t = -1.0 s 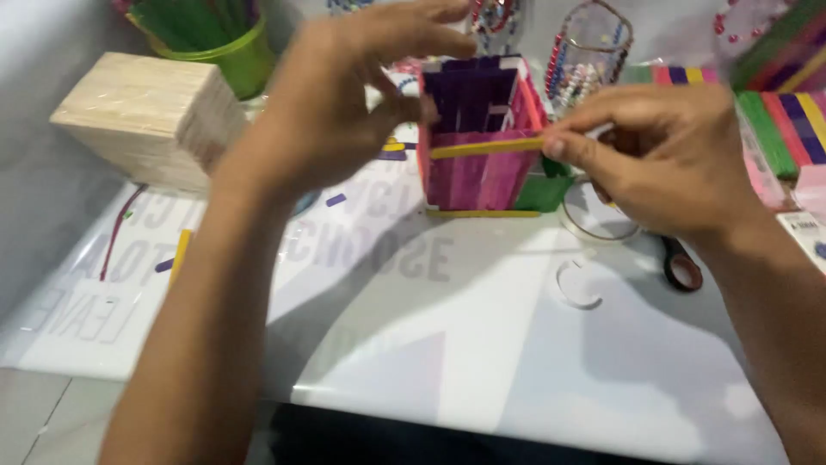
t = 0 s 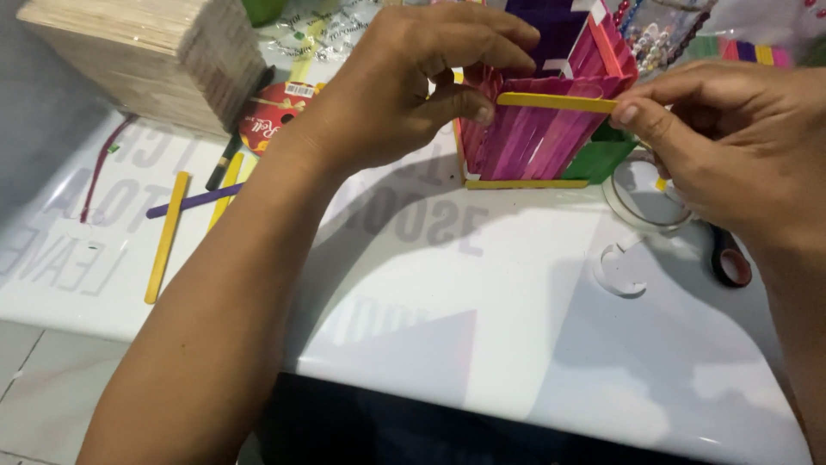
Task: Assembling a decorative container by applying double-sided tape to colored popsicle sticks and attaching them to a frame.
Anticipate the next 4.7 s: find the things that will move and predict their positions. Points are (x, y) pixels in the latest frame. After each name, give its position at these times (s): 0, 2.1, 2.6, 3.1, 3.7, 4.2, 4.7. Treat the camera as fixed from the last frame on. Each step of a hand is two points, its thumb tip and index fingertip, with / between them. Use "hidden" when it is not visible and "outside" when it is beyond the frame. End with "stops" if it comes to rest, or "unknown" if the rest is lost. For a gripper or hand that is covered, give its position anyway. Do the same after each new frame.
yellow popsicle stick: (560, 103) (558, 96) (537, 87) (565, 90) (605, 88) (605, 86) (580, 96)
multicolored popsicle-stick container: (545, 114) (554, 129) (532, 115) (546, 100) (555, 92) (552, 93) (547, 105)
left hand: (504, 107)/(527, 69) (501, 96)/(490, 88) unknown

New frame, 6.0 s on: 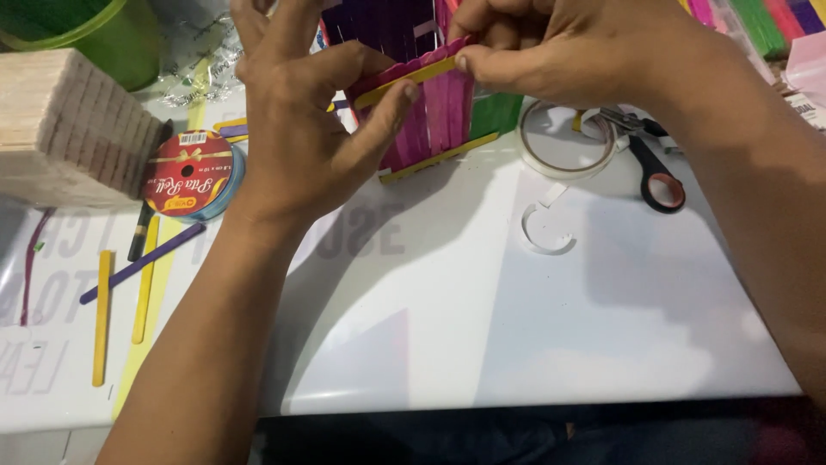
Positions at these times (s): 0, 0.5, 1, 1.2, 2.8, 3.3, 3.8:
yellow popsicle stick: (416, 78) (418, 76) (417, 74) (416, 77) (419, 68) (414, 70) (383, 97)
multicolored popsicle-stick container: (418, 93) (417, 91) (421, 93) (420, 95) (438, 91) (429, 92) (427, 103)
left hand: (408, 81)/(386, 90) (425, 77)/(402, 96) (424, 74)/(406, 89) (426, 76)/(407, 89) (424, 67)/(400, 70) (416, 67)/(404, 73) (381, 99)/(371, 76)

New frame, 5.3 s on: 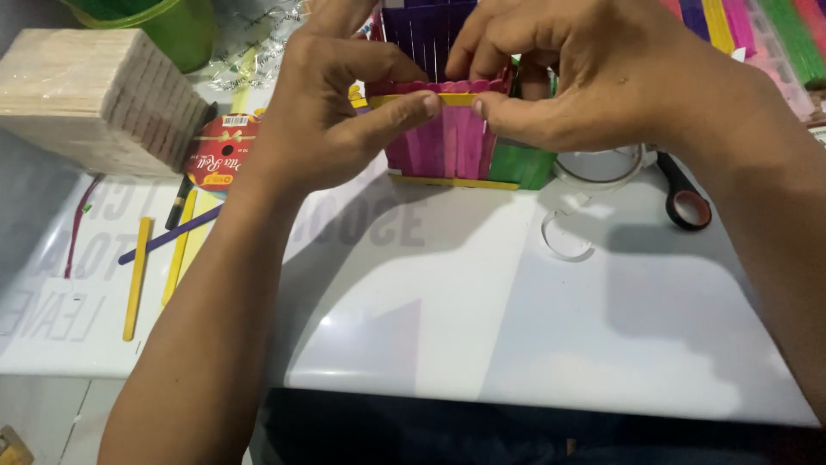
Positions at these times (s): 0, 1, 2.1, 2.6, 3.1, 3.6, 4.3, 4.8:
yellow popsicle stick: (436, 99) (452, 101) (456, 99) (453, 98) (445, 97) (452, 96) (443, 93) (442, 91)
left hand: (444, 96)/(416, 107) (414, 144)/(396, 40) (415, 123)/(396, 86) (420, 132)/(398, 75) (437, 99)/(403, 96) (431, 93)/(406, 110) (422, 111)/(423, 85) (413, 94)/(415, 88)
right hand: (480, 109)/(491, 110) (491, 91)/(496, 103) (488, 85)/(493, 92) (491, 86)/(496, 88) (488, 89)/(492, 89) (480, 98)/(475, 83) (473, 84)/(474, 99) (474, 89)/(472, 98)

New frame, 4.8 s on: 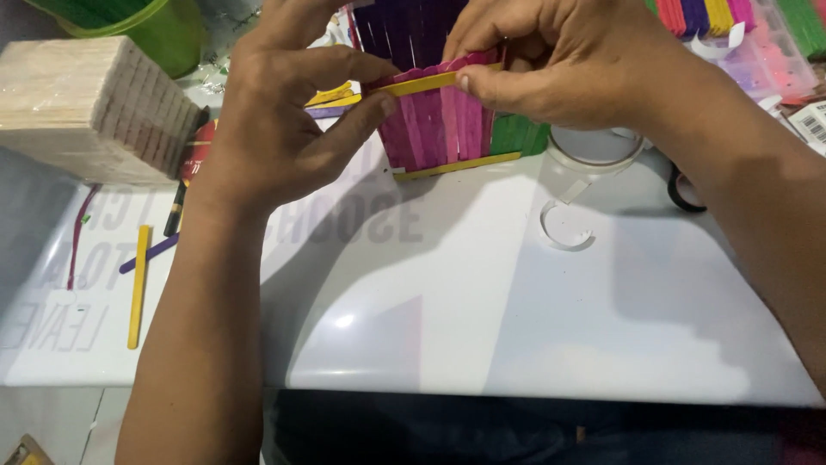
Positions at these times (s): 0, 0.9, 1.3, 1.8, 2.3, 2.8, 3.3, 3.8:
left hand: (398, 87)/(400, 81) (407, 92)/(398, 80) (417, 82)/(392, 98) (423, 70)/(407, 90) (423, 69)/(413, 86) (421, 67)/(406, 89) stops
right hand: (462, 78)/(460, 88) (463, 77)/(458, 89) (459, 76)/(453, 83) (461, 72)/(454, 89) (467, 102)/(452, 78) (477, 81)/(442, 76) (478, 72)/(442, 68) (478, 69)/(449, 54)

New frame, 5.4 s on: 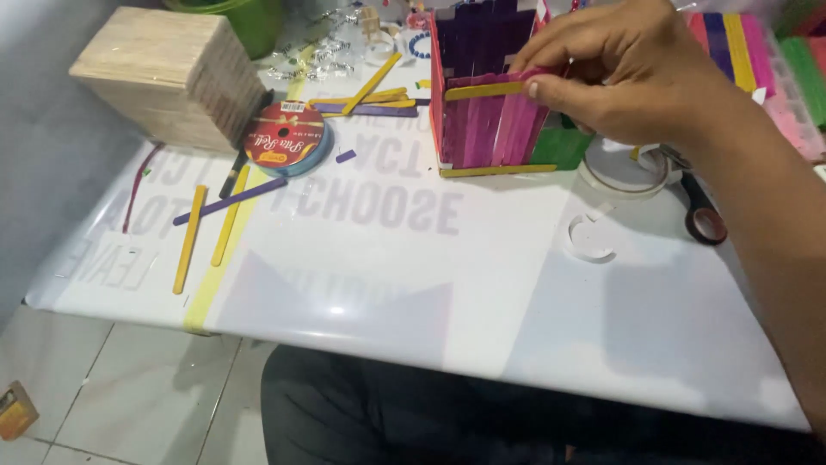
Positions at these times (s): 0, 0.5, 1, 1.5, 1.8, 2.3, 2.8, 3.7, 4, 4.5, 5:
yellow popsicle stick: (496, 89) (494, 91) (496, 89) (503, 88) (523, 90) (511, 85) (512, 97) (542, 74) (476, 113) (512, 94) (513, 93)
multicolored popsicle-stick container: (496, 98) (497, 98) (499, 94) (513, 92) (533, 96) (512, 86) (513, 101) (548, 74) (465, 119) (507, 98) (511, 99)
right hand: (529, 83)/(526, 88) (528, 83)/(521, 84) (535, 83)/(523, 87) (526, 81)/(519, 85) outside (576, 70)/(581, 47) (571, 95)/(567, 89) (607, 65)/(607, 63) (589, 87)/(582, 92) (578, 72)/(589, 47) (547, 98)/(545, 63)

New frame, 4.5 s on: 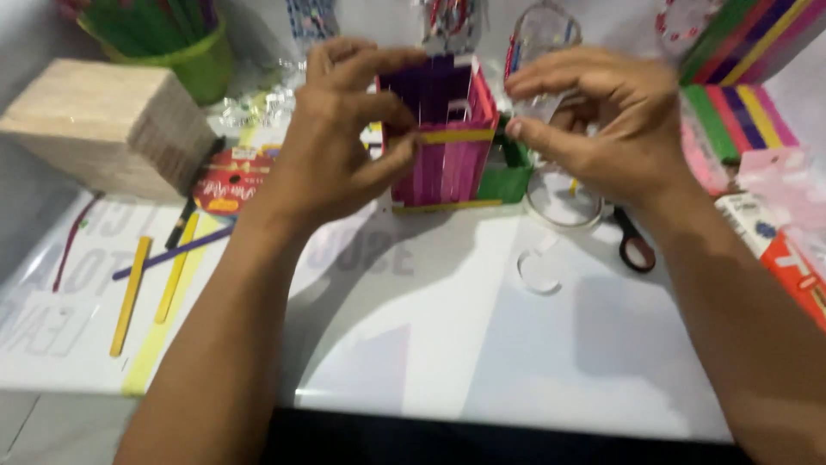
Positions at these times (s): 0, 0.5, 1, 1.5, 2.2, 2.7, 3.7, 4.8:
yellow popsicle stick: (449, 136) (450, 135) (451, 134) (447, 135) (445, 132) (447, 127) (516, 60) (545, 193)
left hand: (410, 137)/(409, 137) (408, 132)/(410, 136) (417, 134)/(412, 140) (411, 134)/(400, 150) (414, 129)/(417, 136) (409, 128)/(405, 141) (420, 83)/(393, 63) (539, 213)/(531, 236)
right hand: (507, 115)/(514, 94) (482, 138)/(476, 108) (483, 138)/(481, 112) (475, 131)/(475, 100) (465, 97)/(470, 123) (527, 112)/(550, 127) (538, 69)/(548, 68) (630, 223)/(609, 234)

